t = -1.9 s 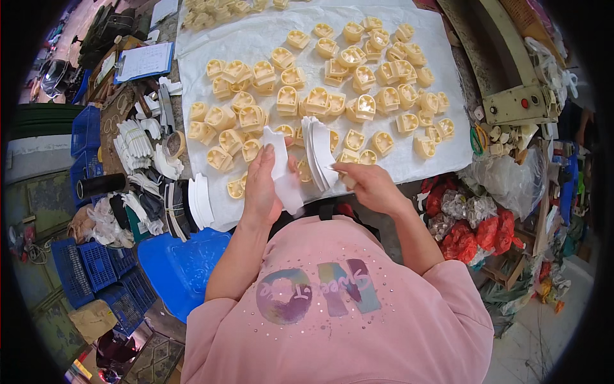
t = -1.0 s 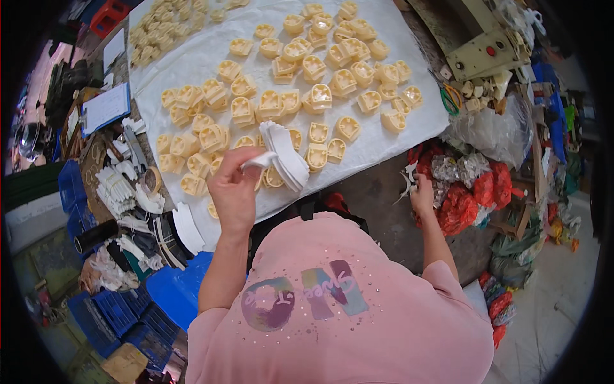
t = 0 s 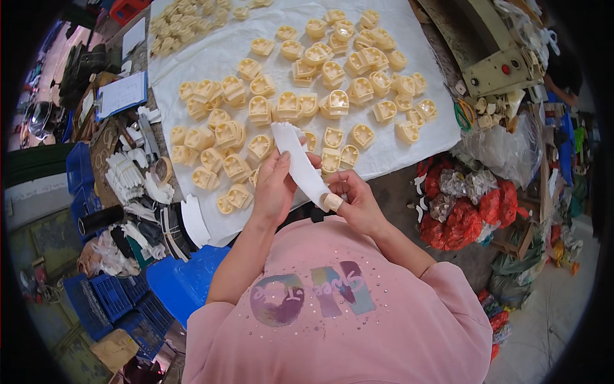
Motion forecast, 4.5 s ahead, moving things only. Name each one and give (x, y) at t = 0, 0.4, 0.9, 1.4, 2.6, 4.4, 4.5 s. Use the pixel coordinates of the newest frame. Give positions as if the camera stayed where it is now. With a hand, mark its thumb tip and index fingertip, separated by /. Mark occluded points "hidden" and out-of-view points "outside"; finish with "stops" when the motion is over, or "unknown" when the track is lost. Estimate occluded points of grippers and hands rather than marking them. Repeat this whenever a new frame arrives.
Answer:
thin metal pick: hidden (302, 159) (301, 160) (312, 176) hidden (355, 129) (352, 127)
curved white strip: (303, 170) (301, 185) (308, 193) (286, 178) (289, 167) (300, 159) (300, 159)
translucent backing film: hidden hidden hidden (304, 186) (396, 195) hidden hidden
left hand: (285, 152)/(303, 141) (293, 165)/(302, 160) (304, 172)/(314, 174) (271, 152)/(290, 143) (279, 155)/(296, 147) (299, 181)/(317, 170) (298, 181)/(316, 170)
right hand: (325, 199)/(323, 180) (330, 175)/(310, 159) (329, 176)/(309, 161) (337, 191)/(317, 179) (404, 187)/(413, 177) (352, 149)/(357, 143) (349, 148)/(353, 142)

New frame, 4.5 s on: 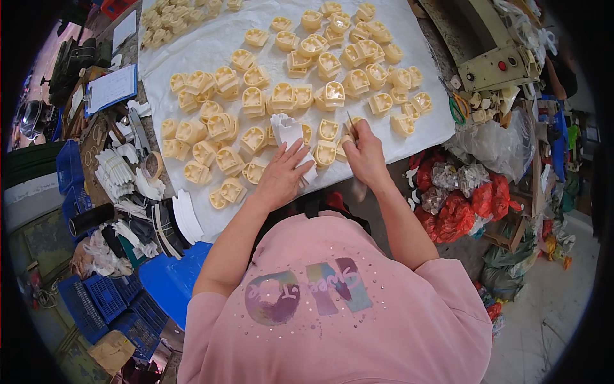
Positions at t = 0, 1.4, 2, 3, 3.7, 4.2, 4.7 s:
thin metal pick: (350, 119) (302, 133) hidden hidden hidden hidden (267, 168)
curved white strip: hidden hidden hidden (194, 203) (192, 205) (219, 194) (267, 181)
left hand: (294, 174)/(312, 162) (289, 166)/(298, 158) (279, 154)/(283, 134) (197, 214)/(186, 209) (198, 214)/(184, 206) (222, 188)/(216, 174) (272, 173)/(282, 169)
right hand: (347, 140)/(352, 134) (310, 150)/(312, 135) (300, 164)/(295, 146) (334, 150)/(331, 138) (334, 149)/(332, 142) (307, 179)/(279, 166) (299, 176)/(275, 167)

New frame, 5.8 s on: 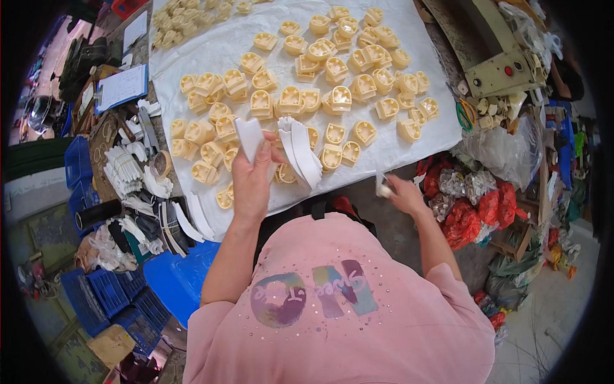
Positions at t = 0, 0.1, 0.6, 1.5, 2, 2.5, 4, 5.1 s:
thin metal pick: hidden hidden hidden (366, 162) (307, 156) (306, 177) hidden hidden
curved white strip: (251, 142) (248, 143) (319, 173) (318, 168) (309, 184) (300, 181) (307, 176) (311, 183)
translucent backing film: (380, 184) (381, 201) (401, 191) hidden hidden hidden hidden hidden
left hand: (270, 149)/(271, 136) (271, 152)/(271, 137) (306, 180)/(328, 164) (293, 151)/(299, 132) (304, 160)/(316, 152) (288, 149)/(309, 142) (299, 157)/(317, 154) (301, 174)/(304, 174)
right hand: (390, 195)/(389, 181) (409, 201)/(411, 186) (410, 195)/(421, 179) (342, 186)/(343, 172) (334, 176)/(316, 161) (337, 185)/(316, 173) (410, 191)/(418, 184) (316, 176)/(317, 168)

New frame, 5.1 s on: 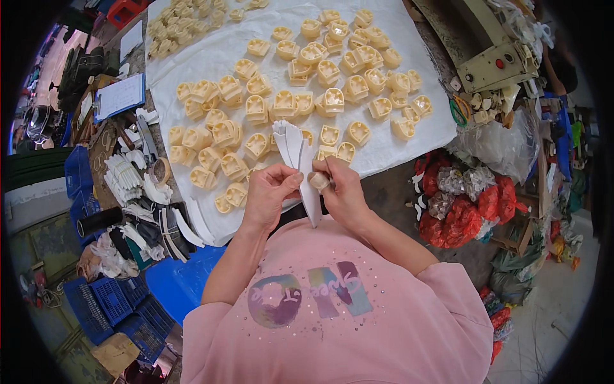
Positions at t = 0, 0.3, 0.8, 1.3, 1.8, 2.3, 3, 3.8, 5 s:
right hand: (313, 175)/(314, 168) (310, 182)/(305, 172) (309, 184)/(302, 181) (311, 180)/(304, 183) (311, 178)/(302, 182) (310, 180)/(300, 183) (314, 181)/(306, 182) (322, 185)/(309, 176) (315, 188)/(313, 184)

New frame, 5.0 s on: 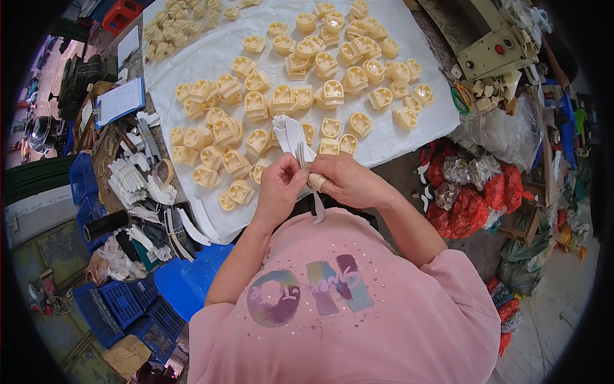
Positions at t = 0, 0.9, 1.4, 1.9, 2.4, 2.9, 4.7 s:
curved white strip: (310, 180) (307, 178) (307, 179) (266, 145) (290, 147) (296, 155) hidden
curved white strip: (203, 221) (203, 221) (203, 221) (203, 221) (203, 221) (203, 221) (229, 185)
left hand: (306, 172)/(299, 176) (302, 169)/(295, 173) (297, 169)/(298, 173) (256, 152)/(255, 146) (298, 177)/(305, 167) (289, 160)/(286, 145) (268, 163)/(277, 165)
right hand: (316, 181)/(314, 177) (318, 177)/(308, 174) (309, 172)/(304, 176) (356, 132)/(346, 132) (320, 144)/(321, 136) (307, 156)/(303, 139) (293, 158)/(271, 156)

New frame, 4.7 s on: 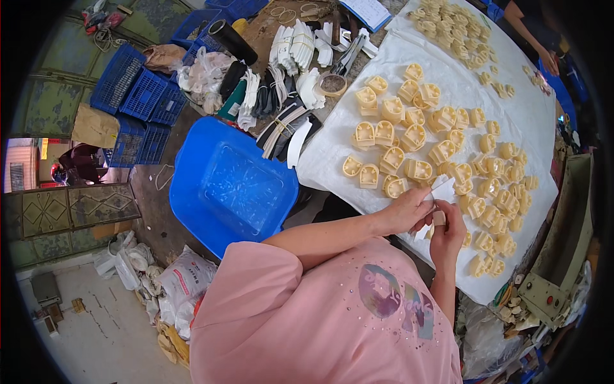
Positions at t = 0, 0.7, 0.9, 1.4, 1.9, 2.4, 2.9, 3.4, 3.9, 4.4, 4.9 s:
thin metal pick: hidden hidden hidden hidden hidden hidden hidden (460, 222) (458, 231) (443, 254) hidden
curved white strip: (435, 197) (426, 185) (436, 197) (448, 197) (473, 234) (453, 258) (452, 229) (448, 240) (444, 251) (442, 241) (444, 224)
translucent backing film: hidden hidden hidden hidden hidden hidden hidden hidden (455, 229) (441, 245) (420, 259)
left hand: (433, 202)/(432, 209) (433, 182)/(443, 182) (442, 202)/(450, 188) (455, 190)/(455, 187) (450, 222)/(465, 225) (447, 246)/(460, 254) (456, 207)/(463, 197) (459, 220)/(460, 217) (457, 228)/(457, 235) (455, 216)/(458, 225) (456, 204)/(454, 211)
right hand: (441, 218)/(439, 202) (442, 232)/(442, 219) (460, 228)/(463, 216) (445, 271)/(445, 272) (442, 301)/(449, 300) (446, 270)/(453, 257) (441, 248)/(451, 238) (453, 246)/(464, 229) (454, 254)/(464, 238) (444, 269)/(447, 259) (442, 275)/(448, 268)

